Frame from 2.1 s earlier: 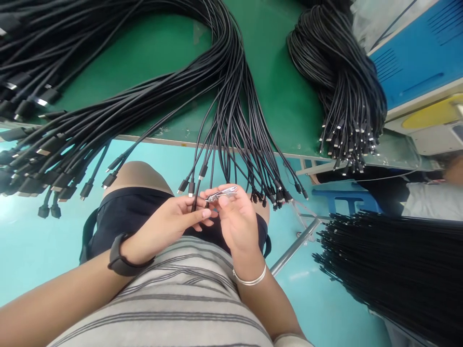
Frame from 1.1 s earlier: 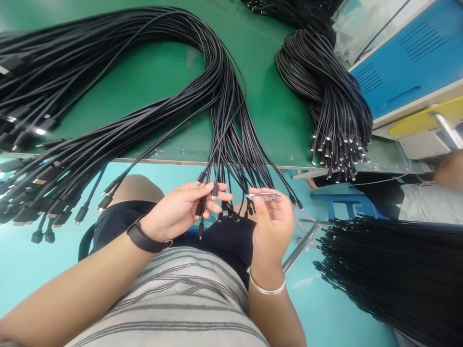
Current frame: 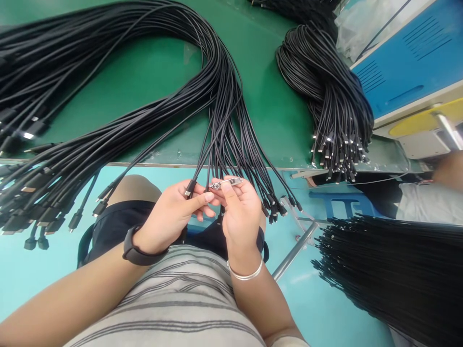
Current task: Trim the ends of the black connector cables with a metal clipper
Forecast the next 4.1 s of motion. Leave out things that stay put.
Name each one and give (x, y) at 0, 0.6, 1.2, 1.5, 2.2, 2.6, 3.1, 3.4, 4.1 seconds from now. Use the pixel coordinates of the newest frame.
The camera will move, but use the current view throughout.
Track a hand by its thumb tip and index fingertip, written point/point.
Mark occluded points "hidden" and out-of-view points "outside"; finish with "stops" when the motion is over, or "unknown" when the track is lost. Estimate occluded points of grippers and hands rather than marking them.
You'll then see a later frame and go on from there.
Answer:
metal nail clipper: (226, 183) (232, 191) (230, 186) (222, 183) (223, 182) (226, 184) (226, 192) (226, 192) (222, 193)
left hand: (218, 193)/(209, 197) (203, 182)/(205, 192) (206, 191)/(204, 203) (209, 193)/(207, 200) (210, 193)/(205, 202) (213, 202)/(204, 203) (217, 200)/(200, 205) (217, 200)/(201, 204) (211, 206)/(213, 216)
right hand: (226, 180)/(227, 179) (232, 190)/(230, 186) (222, 184)/(224, 181) (221, 182)/(223, 178) (222, 180)/(223, 178) (225, 183)/(226, 180) (224, 191)/(228, 186) (223, 191)/(226, 188) (220, 193)/(222, 188)

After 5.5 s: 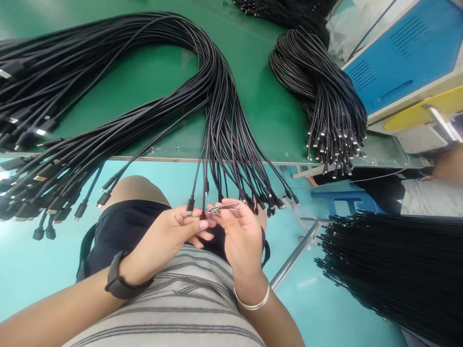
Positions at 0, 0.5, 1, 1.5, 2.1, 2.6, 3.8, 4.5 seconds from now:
metal nail clipper: (223, 208) (220, 208) (222, 206) (263, 192) (221, 192) stops
left hand: (214, 220)/(206, 221) (213, 222)/(207, 222) (212, 226)/(207, 224) (204, 204)/(210, 204) (205, 203)/(209, 217) (206, 203)/(210, 218) (209, 207)/(193, 211) (205, 201)/(210, 212)
right hand: (223, 207)/(223, 202) (219, 209)/(222, 203) (220, 208)/(221, 200) (256, 192)/(258, 185) (221, 192)/(223, 185) (220, 189)/(221, 185) (217, 189)/(217, 187) (216, 200)/(221, 188)

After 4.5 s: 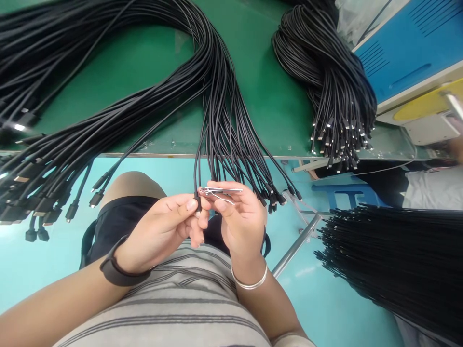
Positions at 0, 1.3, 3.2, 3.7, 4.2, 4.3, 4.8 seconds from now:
metal nail clipper: (221, 193) (213, 192) (74, 167) (155, 209) (162, 199) (175, 197) (194, 202)
bunch of black connector cables: (207, 120) (208, 121) hidden (143, 134) (155, 133) (153, 131) (155, 138)
left hand: (203, 201)/(208, 212) (211, 208)/(206, 226) unknown
right hand: (215, 199)/(220, 186) (213, 193)/(212, 184) (68, 151)/(80, 157) (153, 200)/(157, 200) (163, 196)/(164, 193) (174, 194)/(175, 191) (191, 204)/(194, 190)

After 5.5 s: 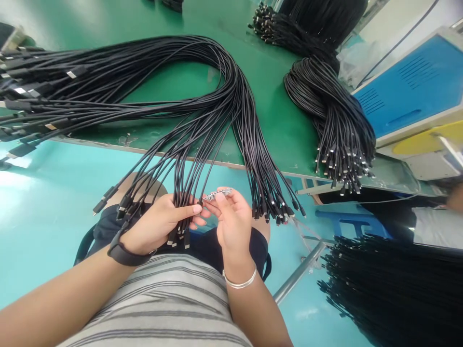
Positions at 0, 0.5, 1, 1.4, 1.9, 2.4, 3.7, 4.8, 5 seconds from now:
metal nail clipper: (217, 195) (220, 194) (223, 197) (219, 195) (218, 197) (213, 199) (224, 210) (225, 213) (225, 214)
left hand: (206, 206)/(204, 208) (208, 206)/(204, 212) (203, 203)/(204, 208) (214, 207)/(207, 211) (215, 207)/(207, 211) (208, 211)/(206, 208) (212, 219)/(207, 224) (209, 217)/(208, 226) (208, 217)/(206, 229)
right hand: (218, 191)/(219, 191) (220, 191)/(220, 191) (223, 194)/(224, 193) (219, 193)/(221, 193) (217, 195)/(219, 195) (216, 200)/(215, 197) (222, 211)/(225, 206) (224, 214)/(227, 208) (220, 219)/(225, 210)

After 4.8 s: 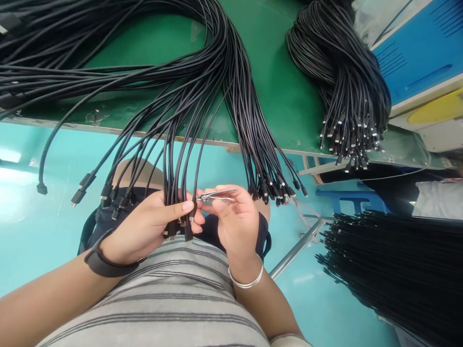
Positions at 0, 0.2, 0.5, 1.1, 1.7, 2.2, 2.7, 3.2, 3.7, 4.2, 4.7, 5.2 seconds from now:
metal nail clipper: (216, 197) (216, 198) (214, 200) (216, 199) (216, 199) (219, 195) (218, 200) (218, 199) (225, 190) (227, 187) (224, 187) (217, 192)
right hand: (214, 198)/(219, 191) (210, 203)/(215, 193) (207, 205)/(213, 196) (214, 200)/(219, 194) (211, 205)/(218, 195) (220, 194)/(222, 189) (212, 206)/(219, 195) (212, 203)/(218, 195) (228, 192)/(229, 187) (227, 189)/(227, 184) (224, 187)/(225, 184) (216, 190)/(218, 188)

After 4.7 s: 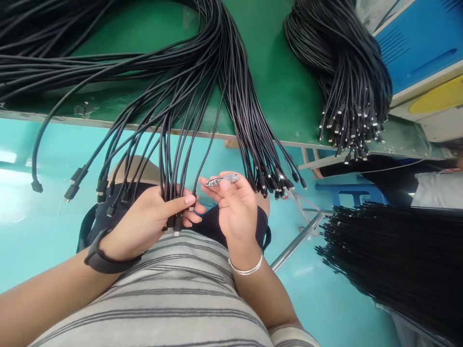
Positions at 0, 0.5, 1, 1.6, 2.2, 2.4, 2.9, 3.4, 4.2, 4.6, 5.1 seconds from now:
metal nail clipper: (221, 179) (214, 185) (214, 185) (229, 182) (213, 210) (212, 199) (222, 199) (219, 201) (225, 198) (216, 200) (223, 195)
bunch of black connector cables: (185, 96) (185, 96) (186, 95) (181, 96) (171, 111) (173, 111) (173, 105) (173, 104) (174, 99) (178, 99) (177, 96)
left hand: (200, 197)/(197, 203) (199, 195)/(197, 202) (199, 196)/(197, 202) (195, 199)/(194, 191) (201, 220)/(199, 209) (209, 216)/(208, 210) (211, 220)/(208, 209) (209, 220)/(208, 213) (202, 215)/(207, 213) (208, 227)/(211, 207) (203, 221)/(214, 206)
right hand: (221, 179)/(223, 177) (213, 182)/(215, 181) (213, 182)/(215, 182) (224, 185)/(225, 181) (213, 212)/(213, 200) (215, 198)/(214, 192) (225, 200)/(222, 196) (222, 202)/(220, 197) (227, 198)/(224, 197) (218, 200)/(214, 198) (228, 193)/(222, 193)

